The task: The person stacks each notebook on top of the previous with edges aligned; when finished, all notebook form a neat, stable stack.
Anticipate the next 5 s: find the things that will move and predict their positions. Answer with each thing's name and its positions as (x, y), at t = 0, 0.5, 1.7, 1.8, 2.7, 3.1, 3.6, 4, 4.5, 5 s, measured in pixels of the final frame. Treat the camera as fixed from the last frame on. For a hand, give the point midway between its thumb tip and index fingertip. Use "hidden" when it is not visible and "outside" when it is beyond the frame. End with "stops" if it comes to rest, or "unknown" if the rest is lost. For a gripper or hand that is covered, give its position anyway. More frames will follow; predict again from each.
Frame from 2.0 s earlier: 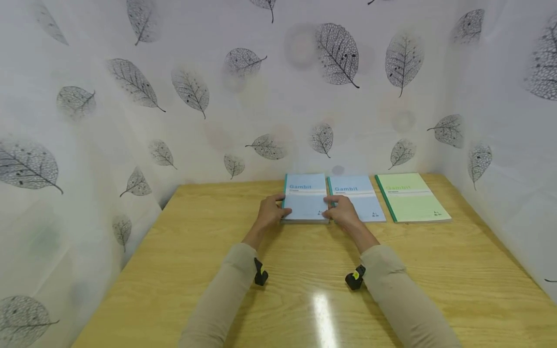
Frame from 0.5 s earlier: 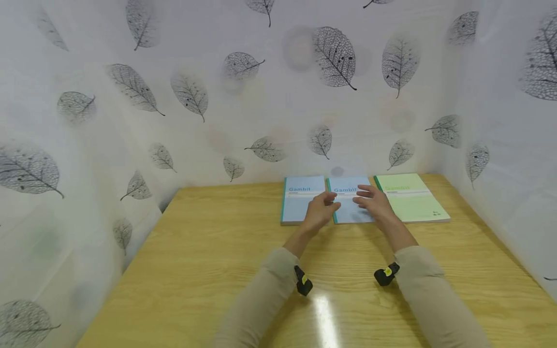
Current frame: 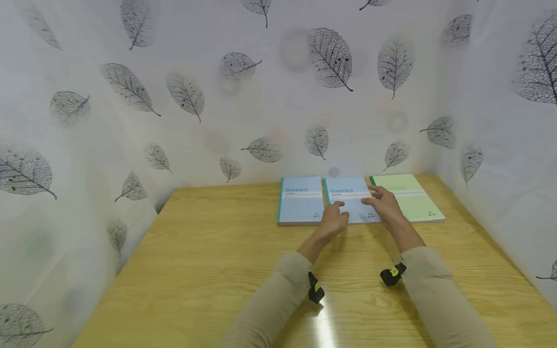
light blue notebook: (351, 199) (352, 199) (358, 192) (358, 190) (336, 187) (314, 185) (302, 189) (301, 195) stops
left hand: (346, 209) (348, 212) (343, 196) (343, 195) (318, 194) (296, 195) (283, 200) (282, 205) stops
right hand: (366, 193) (370, 196) (377, 200) (377, 199) (355, 192) (334, 190) (320, 193) (318, 198) stops

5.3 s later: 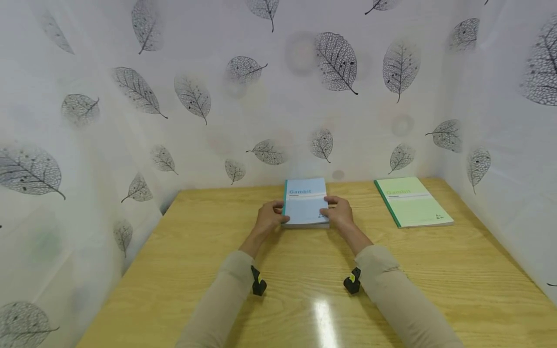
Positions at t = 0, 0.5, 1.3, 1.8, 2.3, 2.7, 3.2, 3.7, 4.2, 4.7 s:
light green notebook: (413, 201) (413, 201) (413, 201) (413, 201) (413, 201) (413, 201) (410, 200) (409, 201) (405, 206) (402, 205)
left hand: (286, 212) (286, 212) (286, 211) (317, 199) (364, 202) (381, 208) (399, 216) (402, 214) (393, 213) (386, 210)
right hand: (323, 205) (323, 206) (323, 206) (348, 196) (386, 193) (414, 194) (432, 194) (431, 197) (431, 203) (427, 205)

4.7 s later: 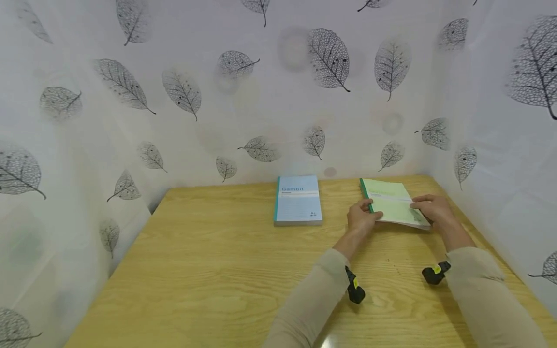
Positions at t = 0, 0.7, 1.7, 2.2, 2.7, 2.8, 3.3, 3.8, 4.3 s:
light green notebook: (393, 202) (372, 184) (322, 180) (303, 188) (298, 193) stops
left hand: (378, 207) (354, 190) (302, 189) (285, 196) (281, 202) stops
right hand: (416, 202) (393, 191) (343, 186) (322, 194) (315, 198) (314, 199) stops

